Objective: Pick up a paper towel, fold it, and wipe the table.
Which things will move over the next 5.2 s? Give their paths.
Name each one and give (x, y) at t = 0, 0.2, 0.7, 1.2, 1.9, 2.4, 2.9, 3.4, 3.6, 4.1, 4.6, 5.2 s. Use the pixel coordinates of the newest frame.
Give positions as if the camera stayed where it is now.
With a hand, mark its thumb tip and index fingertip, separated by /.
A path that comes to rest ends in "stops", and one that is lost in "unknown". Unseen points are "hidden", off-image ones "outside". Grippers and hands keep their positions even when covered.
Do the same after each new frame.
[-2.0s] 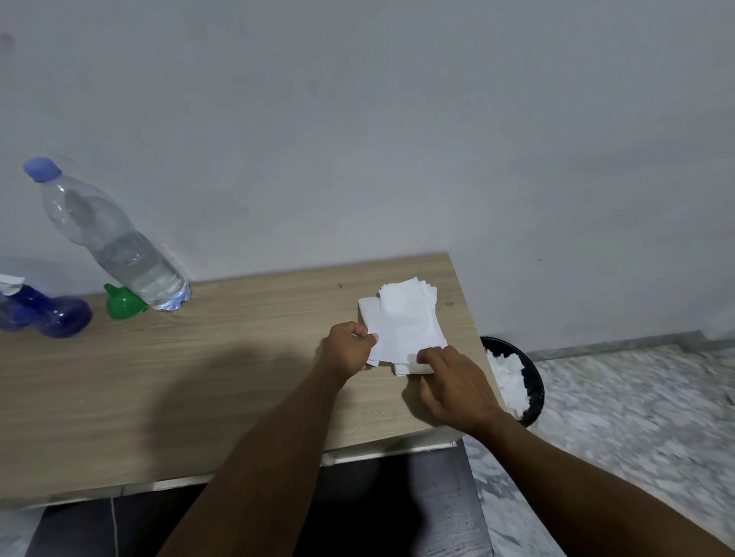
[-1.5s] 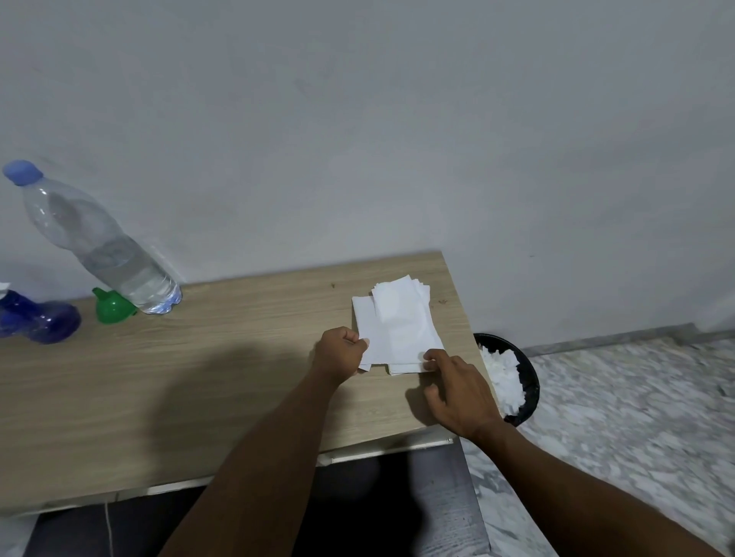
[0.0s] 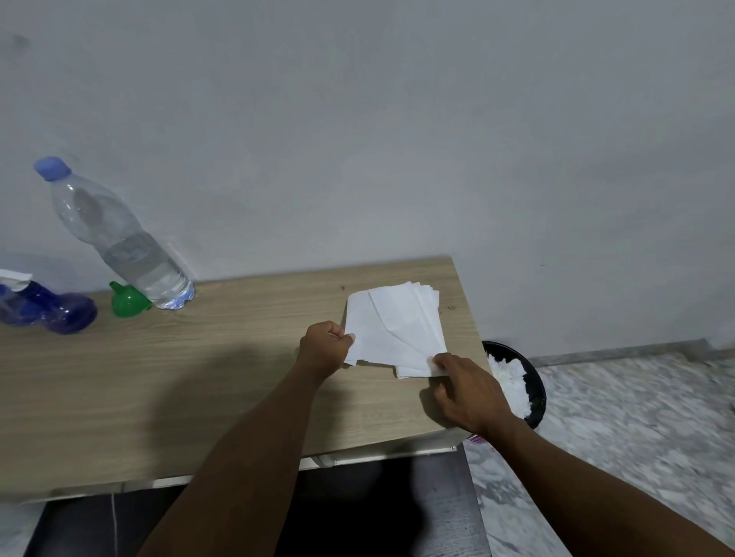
white paper towel sheet: (372, 328) (367, 333) (323, 342) (326, 380) (224, 403) (127, 420) (163, 400) (154, 393) (152, 399) (61, 380) outside outside
left hand: (352, 339)/(345, 345) (344, 344)/(339, 349) (294, 350)/(293, 355) (313, 352)/(309, 350) (215, 357)/(223, 348) (97, 398)/(112, 356) (114, 379)/(101, 345) (109, 395)/(87, 360) (98, 386)/(79, 361) (13, 388)/(0, 349) outside outside
right hand: (440, 384)/(436, 362) (435, 380)/(433, 357) (417, 369)/(427, 351) (400, 356)/(406, 341) (272, 360)/(268, 344) (163, 383)/(160, 384) (191, 365)/(186, 359) (194, 360)/(191, 341) (186, 363)/(189, 339) (99, 344)/(102, 316) (24, 362)/(31, 352) outside

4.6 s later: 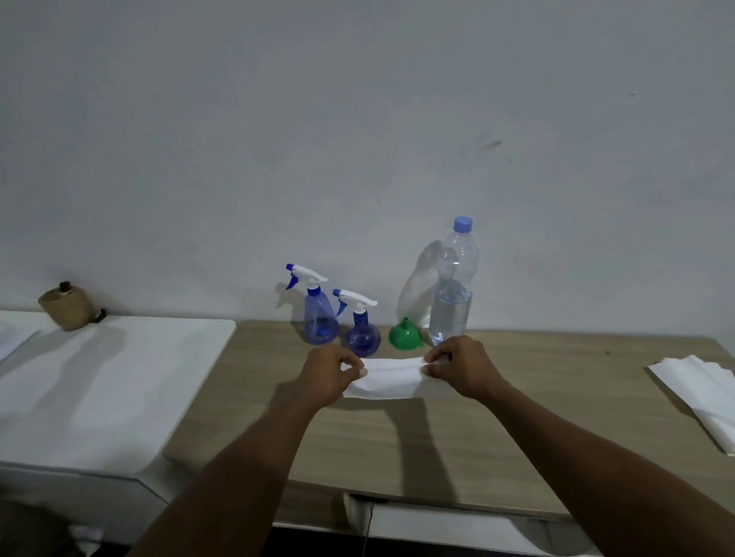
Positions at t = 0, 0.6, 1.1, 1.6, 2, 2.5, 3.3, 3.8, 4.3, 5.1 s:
white paper towel sheet: (393, 378) (377, 375) (347, 381) (361, 399) (348, 422) (305, 342) (319, 365) (333, 359) (363, 371) (437, 390)
left hand: (364, 371)/(361, 369) (345, 361)/(342, 361) (358, 355)/(354, 357) (362, 365)/(365, 362) (298, 403)/(300, 398) (268, 356)/(271, 350) (267, 399)/(266, 384) (269, 394)/(268, 378) (294, 406)/(290, 394) (323, 418)/(324, 404)
right hand: (427, 370)/(427, 363) (408, 367)/(408, 367) (406, 380)/(403, 350) (389, 388)/(389, 383) (378, 402)/(370, 402) (342, 347)/(339, 341) (286, 385)/(294, 358) (294, 366)/(316, 348) (325, 377)/(348, 359) (410, 395)/(437, 378)

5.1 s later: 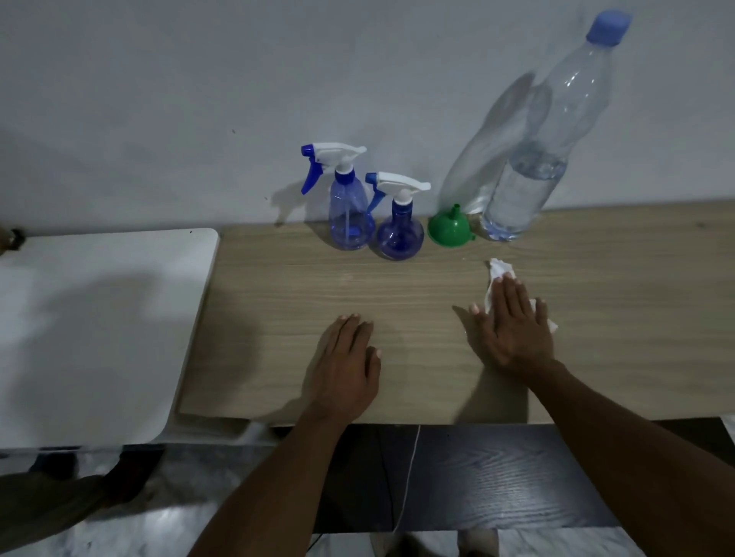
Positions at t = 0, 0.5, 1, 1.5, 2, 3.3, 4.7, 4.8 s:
white paper towel sheet: (509, 296) (432, 309) (325, 316) (359, 380) (554, 368) (303, 414) outside outside
left hand: (374, 349)/(366, 327) (306, 370)/(303, 354) (254, 395)/(259, 371) (300, 405)/(297, 376) (419, 425)/(413, 393) (267, 447)/(273, 420) outside outside
right hand: (478, 307)/(502, 279) (380, 317)/(429, 299) (313, 336)/(321, 299) (355, 425)/(342, 365) (540, 391)/(542, 341) (335, 440)/(295, 419) outside outside

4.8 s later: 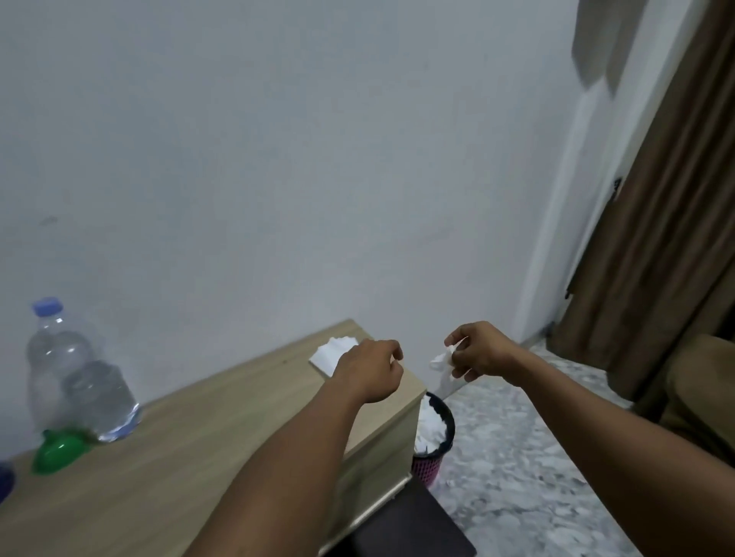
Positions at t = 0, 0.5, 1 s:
white paper towel sheet: (446, 365) (462, 320) (461, 331)
left hand: (392, 357)/(400, 353) (428, 316)/(433, 315) (437, 321)/(438, 323)
right hand: (459, 358)/(452, 350) (464, 320)/(468, 320) (467, 328)/(466, 325)

